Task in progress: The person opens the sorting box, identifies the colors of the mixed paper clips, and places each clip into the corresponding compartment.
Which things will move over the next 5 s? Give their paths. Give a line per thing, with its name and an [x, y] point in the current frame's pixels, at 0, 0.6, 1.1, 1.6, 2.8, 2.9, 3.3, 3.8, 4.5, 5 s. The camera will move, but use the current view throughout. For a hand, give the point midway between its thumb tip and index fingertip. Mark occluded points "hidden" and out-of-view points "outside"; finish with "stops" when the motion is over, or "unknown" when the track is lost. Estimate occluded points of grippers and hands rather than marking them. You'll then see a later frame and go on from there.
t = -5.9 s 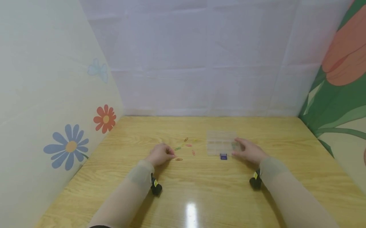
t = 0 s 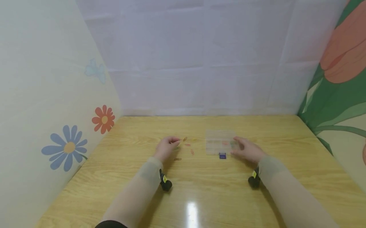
pink paper clip: [192, 152] [192, 152] [192, 152] [193, 152] [194, 145] [196, 143] [208, 141] [221, 140] [224, 142] hidden
left hand: [174, 142] [174, 153] [186, 151] [188, 152] [188, 146] [189, 144] [201, 142] [214, 140] [218, 138] [203, 137]

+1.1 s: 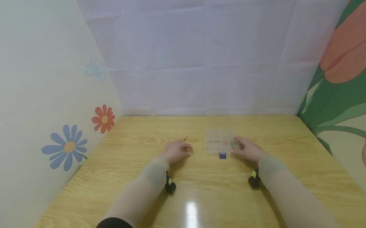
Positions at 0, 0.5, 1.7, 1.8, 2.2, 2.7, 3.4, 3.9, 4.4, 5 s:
pink paper clip: [192, 152] [193, 152] [194, 145] [196, 143] [208, 141] [221, 140] [224, 142] hidden hidden hidden
left hand: [186, 151] [188, 152] [188, 146] [189, 144] [201, 142] [214, 140] [218, 138] [203, 137] [179, 139] [168, 148]

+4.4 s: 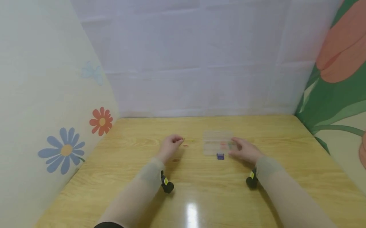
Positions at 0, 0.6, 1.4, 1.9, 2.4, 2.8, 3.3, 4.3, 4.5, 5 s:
green paper clip: [175, 149] [175, 149] [176, 149] [176, 149] [183, 142] [199, 139] [218, 139] [229, 143] stops
left hand: [177, 140] [166, 150] [169, 150] [168, 150] [175, 143] [191, 140] [210, 140] [220, 139] [213, 139] [190, 139]

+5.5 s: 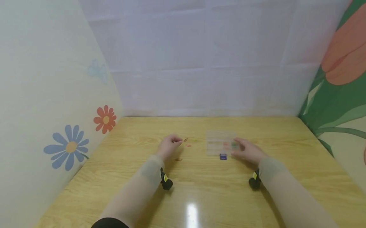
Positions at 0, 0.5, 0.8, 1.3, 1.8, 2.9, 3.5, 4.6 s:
brown paper clip: [179, 160] [179, 160] [180, 159] [180, 159] [187, 152] [214, 142] [219, 142] [219, 144]
left hand: [176, 142] [173, 157] [174, 160] [174, 159] [180, 153] [206, 143] [212, 142] [192, 139]

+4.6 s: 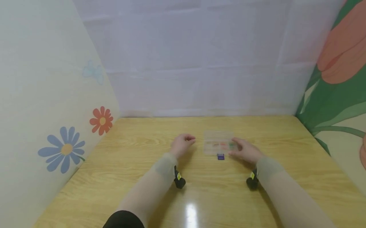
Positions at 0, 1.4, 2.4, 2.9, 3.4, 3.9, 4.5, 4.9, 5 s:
yellow paper clip: hidden [181, 145] [181, 143] [187, 141] [194, 140] [202, 140] [208, 142] stops
left hand: [189, 139] [175, 146] [174, 142] [180, 141] [187, 141] [194, 140] [201, 141] stops

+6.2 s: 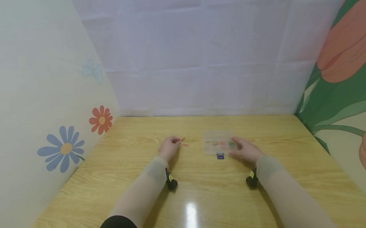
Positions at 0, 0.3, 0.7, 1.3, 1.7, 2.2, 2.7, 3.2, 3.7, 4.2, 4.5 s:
pink paper clip: [186, 145] [186, 145] [187, 145] [189, 144] [195, 142] [203, 139] [211, 139] [216, 140] [222, 141] [224, 142] [223, 144]
left hand: [175, 141] [177, 143] [181, 145] [183, 143] [188, 142] [196, 140] [202, 139] [208, 140] [214, 140] [218, 142] [218, 141]

